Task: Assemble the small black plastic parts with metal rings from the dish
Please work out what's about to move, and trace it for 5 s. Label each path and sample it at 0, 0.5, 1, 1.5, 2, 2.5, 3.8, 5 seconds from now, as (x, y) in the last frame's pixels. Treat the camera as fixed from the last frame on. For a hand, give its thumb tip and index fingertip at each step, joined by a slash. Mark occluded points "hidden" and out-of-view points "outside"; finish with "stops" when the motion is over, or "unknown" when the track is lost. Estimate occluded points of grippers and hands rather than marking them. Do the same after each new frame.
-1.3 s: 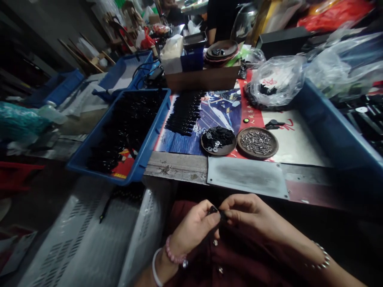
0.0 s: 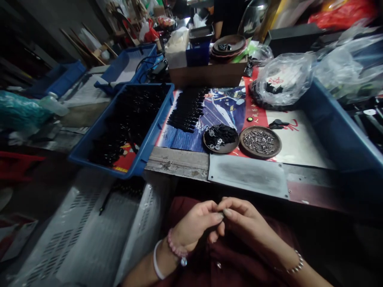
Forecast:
black two-legged plastic piece: (215, 226) (221, 219) (210, 211) (214, 209) (223, 212) (226, 223) (218, 216) (208, 193)
small black plastic cap: (278, 124) (278, 124) (276, 123) (276, 122) (232, 200) (237, 209) (221, 206) (210, 181)
left hand: (225, 214)/(222, 217) (224, 215)/(219, 217) (212, 208)/(209, 213) (216, 205)/(212, 210) (229, 206)/(223, 210) (235, 216)/(229, 219) (225, 215)/(224, 202) (217, 191)/(210, 180)
right hand: (224, 211)/(219, 211) (236, 201)/(231, 198) (280, 125)/(272, 121) (276, 119)/(277, 118) (237, 204)/(226, 200) (242, 204)/(239, 204) (222, 197)/(228, 207) unknown

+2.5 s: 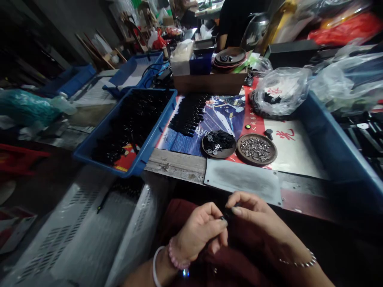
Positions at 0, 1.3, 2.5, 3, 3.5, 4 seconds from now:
black two-legged plastic piece: (218, 226) (211, 219) (203, 196) (204, 200) (204, 205) (195, 196)
small black plastic cap: (229, 212) (214, 209) (208, 184) (208, 190) (207, 197) (197, 183)
left hand: (227, 219)/(221, 222) (218, 218)/(218, 206) (211, 194)/(205, 183) unknown
right hand: (233, 208)/(231, 208) (215, 200)/(221, 211) unknown

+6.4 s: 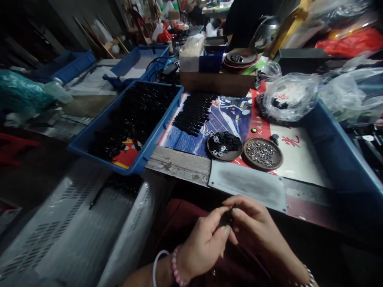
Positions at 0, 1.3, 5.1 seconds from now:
black two-legged plastic piece: (226, 221) (214, 217) (179, 174)
small black plastic cap: (230, 214) hidden (172, 160)
left hand: (229, 226)/(235, 211) (217, 216)/(226, 218) (183, 165)/(180, 163)
right hand: (230, 210)/(225, 206) (217, 207)/(220, 217) (263, 197)/(257, 192)

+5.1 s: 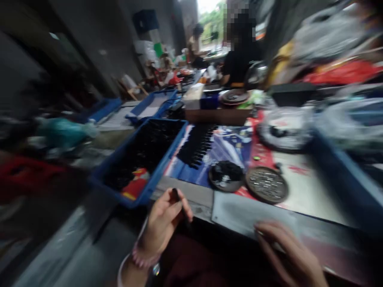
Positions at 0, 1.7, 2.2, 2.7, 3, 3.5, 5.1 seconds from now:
black two-legged plastic piece: hidden hidden hidden (244, 257) (220, 264) (209, 262) (220, 274)
right hand: (272, 241)/(264, 233) (334, 148)/(342, 146) outside (251, 254)/(245, 254) (232, 234)/(230, 239) (226, 185)/(228, 187) (243, 259)/(246, 266)

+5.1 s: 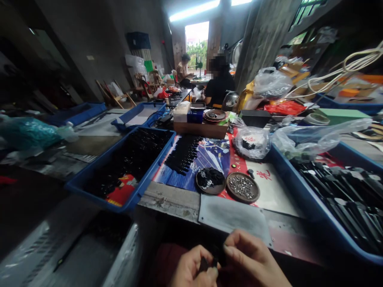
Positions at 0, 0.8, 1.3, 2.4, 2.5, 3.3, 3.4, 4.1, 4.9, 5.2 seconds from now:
black two-legged plastic piece: (207, 265) (205, 268) (204, 270) (204, 267) (204, 266) (199, 262) (199, 262) (199, 264) (206, 273) (208, 273)
left hand: (219, 264)/(215, 270) (220, 271)/(217, 275) (220, 273)/(216, 277) (218, 271)/(214, 278) (218, 268)/(214, 277) (217, 265)/(210, 275) (217, 265)/(210, 275) (215, 268)/(211, 275) (208, 255)/(208, 265) (214, 260)/(212, 270)
right hand: (226, 245)/(228, 254) (215, 247)/(225, 256) (218, 246)/(220, 257) (218, 246)/(217, 248) (218, 247)/(218, 249) (213, 252)/(220, 273) (213, 253)/(219, 273) (216, 248)/(221, 264) (214, 250)/(220, 265) (213, 256)/(217, 274)

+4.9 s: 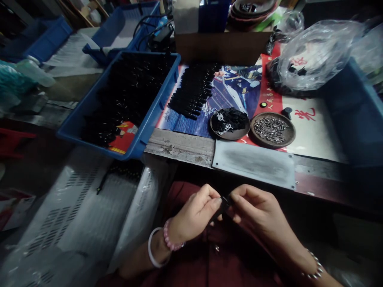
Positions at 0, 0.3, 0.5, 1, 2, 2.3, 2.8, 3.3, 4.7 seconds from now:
black two-legged plastic piece: (218, 210) (219, 209) (219, 210) (223, 207) (196, 184) (199, 187) (229, 198) (234, 202) (233, 207)
small black plastic cap: (287, 112) (287, 112) (287, 112) (287, 112) (285, 112) (291, 109) (246, 187) (248, 186) (245, 199)
left hand: (221, 197)/(219, 203) (227, 201)/(223, 206) (229, 203)/(223, 204) (232, 200)/(229, 204) (195, 163)/(192, 169) (198, 164)/(196, 172) (238, 184)/(231, 189) (243, 190)/(236, 194) (244, 206)/(236, 206)
right hand: (229, 194)/(233, 204) (227, 198)/(230, 210) (229, 201)/(232, 213) (229, 200)/(225, 200) (282, 116)/(291, 116) (291, 114)/(296, 115) (256, 181)/(252, 186) (253, 173)/(244, 182) (246, 185)/(256, 201)

